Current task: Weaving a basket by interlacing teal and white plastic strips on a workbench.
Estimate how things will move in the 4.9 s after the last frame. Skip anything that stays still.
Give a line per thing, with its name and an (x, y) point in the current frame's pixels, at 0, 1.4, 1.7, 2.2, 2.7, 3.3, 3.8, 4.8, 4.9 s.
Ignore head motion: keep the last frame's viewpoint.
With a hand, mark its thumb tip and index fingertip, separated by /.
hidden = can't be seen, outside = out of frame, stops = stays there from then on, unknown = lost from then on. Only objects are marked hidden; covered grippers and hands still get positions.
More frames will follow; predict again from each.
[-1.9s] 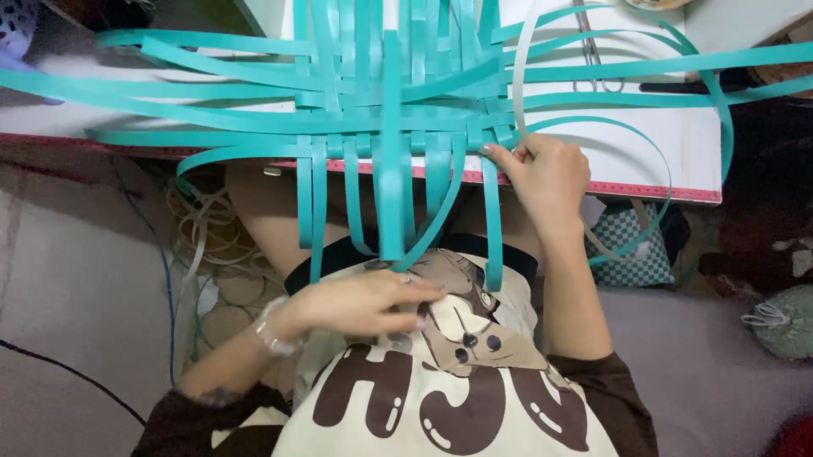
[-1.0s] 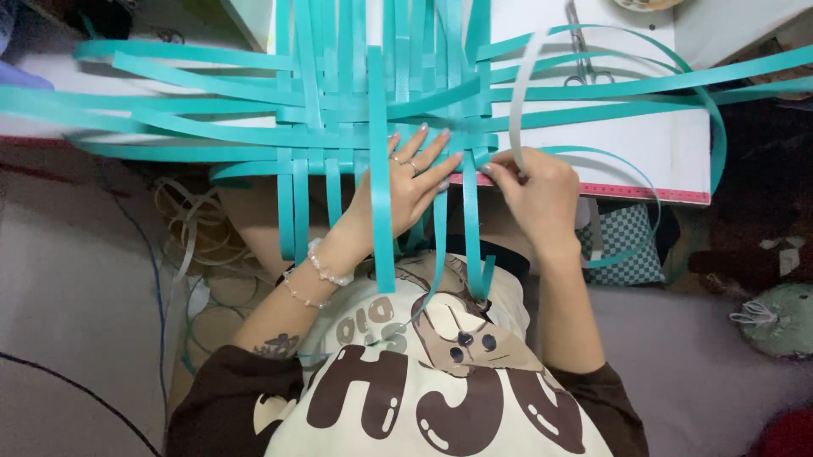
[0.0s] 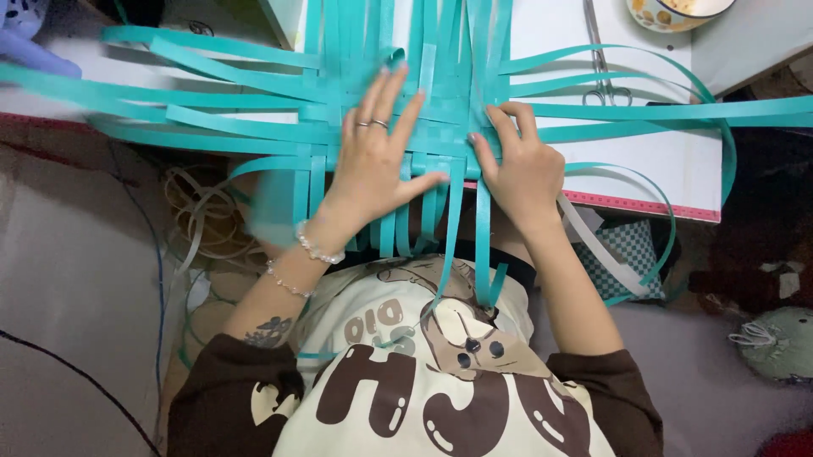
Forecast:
white plastic strip: (565, 209) (568, 204) (565, 206) (567, 209) (571, 205) (806, 254) outside (568, 281) (794, 186)
left hand: (449, 178)/(423, 89) (417, 13)/outside (418, 17)/outside (399, 116)/(391, 66) (405, 161)/(397, 97) (408, 166)/(398, 109) stops
right hand: (474, 132)/(488, 112) (477, 131)/(491, 116) (478, 131)/(491, 119) (483, 131)/(493, 123) (483, 127)/(497, 118) (682, 318)/(659, 323) (713, 439)/(670, 409) (699, 340)/(664, 342) (708, 363)/(670, 362)

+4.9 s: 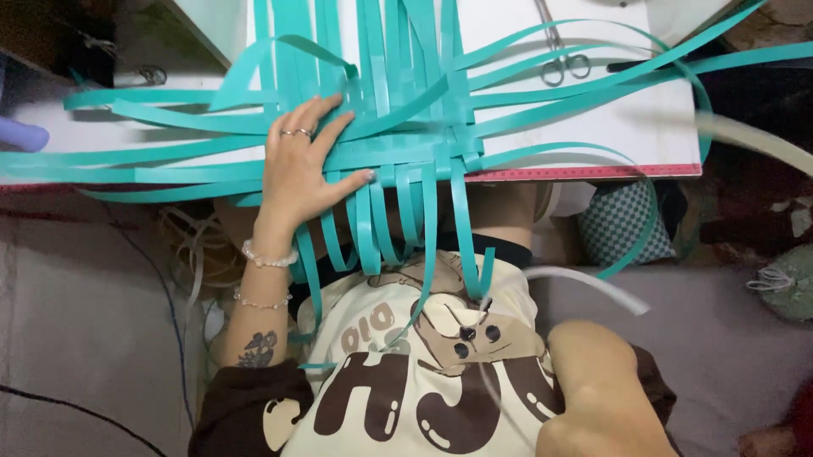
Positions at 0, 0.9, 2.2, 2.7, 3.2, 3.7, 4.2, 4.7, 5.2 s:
white plastic strip: (750, 137) (420, 31) (573, 177) (645, 75) (467, 25) outside (518, 69) (531, 35) (492, 63)
left hand: (375, 174)/(353, 117) (398, 191)/(405, 177) (406, 196)/(421, 139) (411, 196)/(419, 136) (409, 195)/(420, 136) (409, 198)/(419, 138) (407, 199)/(422, 141) (408, 195)/(419, 137) (409, 193)/(434, 149)
right hand: (689, 331)/(657, 334) (446, 84)/(457, 89) (469, 154)/(453, 154) (462, 55)/(459, 44) (431, 43)/(437, 22) (427, 34)/(446, 32) (470, 131)/(452, 115) (479, 62)/(484, 23) (462, 113)/(462, 70)

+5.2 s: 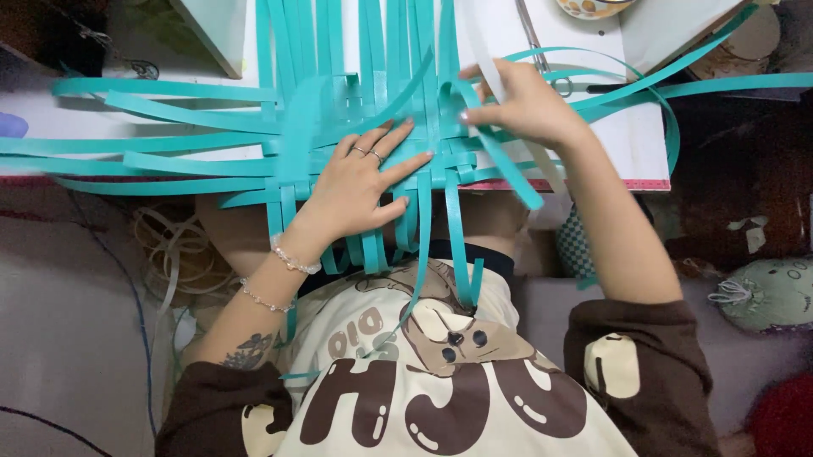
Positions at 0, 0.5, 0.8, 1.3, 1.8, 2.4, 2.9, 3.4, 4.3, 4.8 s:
white plastic strip: (490, 74) (509, 101) (526, 62) (535, 50) (528, 41) (484, 79) (490, 80) (456, 36) (580, 51) (556, 112)
right hand: (461, 119)/(461, 79) (498, 152)/(522, 161) (494, 77)/(511, 90) (507, 64)/(520, 72) (499, 54)/(507, 65) (465, 116)/(481, 138) (462, 123)/(473, 129) (433, 74)/(443, 52) (553, 52)/(519, 80) (516, 187)/(503, 180)

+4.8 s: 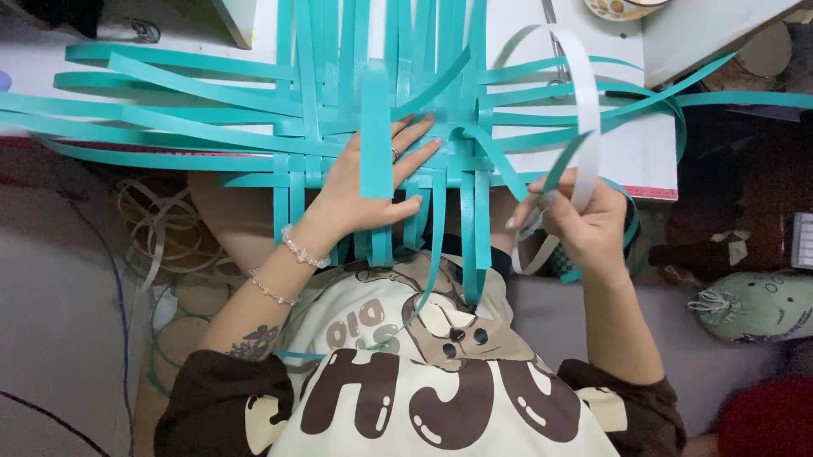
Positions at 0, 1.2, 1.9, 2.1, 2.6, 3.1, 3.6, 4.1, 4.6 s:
white plastic strip: (587, 114) (533, 51) (530, 54) (524, 52) (502, 45) (500, 52) (509, 53) (509, 57) (506, 63)
right hand: (538, 188)/(524, 180) (472, 78)/(501, 32) (476, 87)/(497, 56) (475, 91)/(493, 58) (463, 91)/(483, 57) (453, 104)/(474, 63) (465, 91)/(487, 89) (464, 98)/(486, 89) (466, 113)/(488, 111)

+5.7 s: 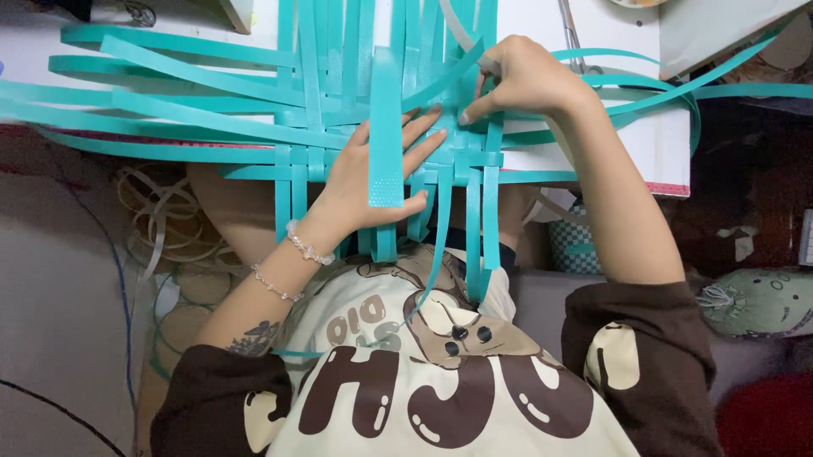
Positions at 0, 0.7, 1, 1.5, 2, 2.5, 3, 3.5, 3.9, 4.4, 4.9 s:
white plastic strip: (467, 41) (495, 49) (492, 51) (493, 54) (475, 60) (446, 46) (510, 3) (438, 52) (446, 63) (558, 26) (651, 62)
left hand: (423, 189)/(443, 129) (421, 188)/(442, 130) (425, 190)/(443, 130) (426, 201)/(444, 133) (426, 186)/(422, 109) (375, 147)/(381, 139) (399, 158)/(395, 98) (383, 83)/(385, 103) (294, 50)/(341, 67) (289, 60)/(316, 84) (353, 105)/(334, 115)
right hand: (464, 122)/(496, 102) (459, 89)/(472, 91) (458, 95)/(482, 96) (461, 91)/(477, 98) (456, 118)/(481, 109) (438, 78)/(445, 84) (457, 34)/(455, 37) (415, 122)/(419, 101) (416, 122)/(443, 113) (525, 42)/(513, 49) (585, 77)/(579, 79)

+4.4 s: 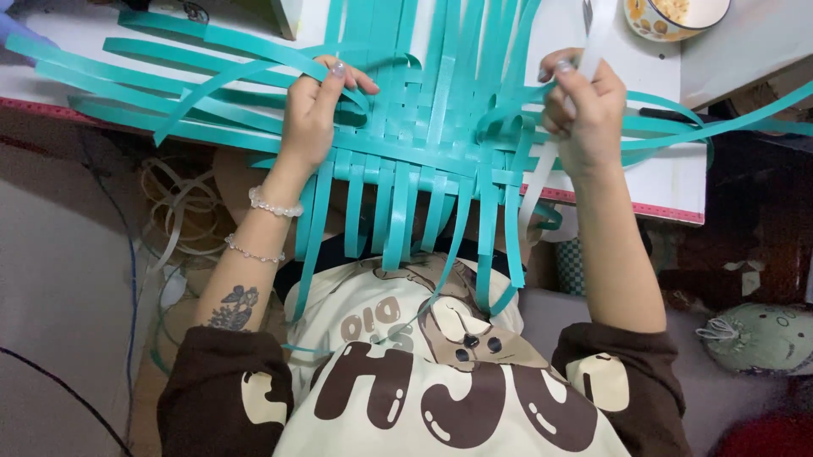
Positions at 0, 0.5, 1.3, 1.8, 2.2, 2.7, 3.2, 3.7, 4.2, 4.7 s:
teal woven strip basket base: (417, 121) (427, 122) (439, 129) (445, 129) (434, 129) (421, 132) stops
white plastic strip: (592, 53) (678, 92) (553, 173) (648, 195) (556, 155) (560, 151) (566, 146) stops
left hand: (339, 67)/(359, 91) (393, 112)/(375, 120) (529, 247)/(533, 203) (425, 225)/(401, 201) (412, 150)/(459, 145) (436, 149)/(435, 144) (446, 119)/(449, 123) (446, 136)/(452, 124) (468, 134)/(463, 125) (438, 135)/(444, 128)
right hand: (559, 66)/(547, 72) (615, 101)/(608, 104) (505, 229)/(510, 198) (564, 246)/(573, 226) (504, 210)/(524, 188) stops

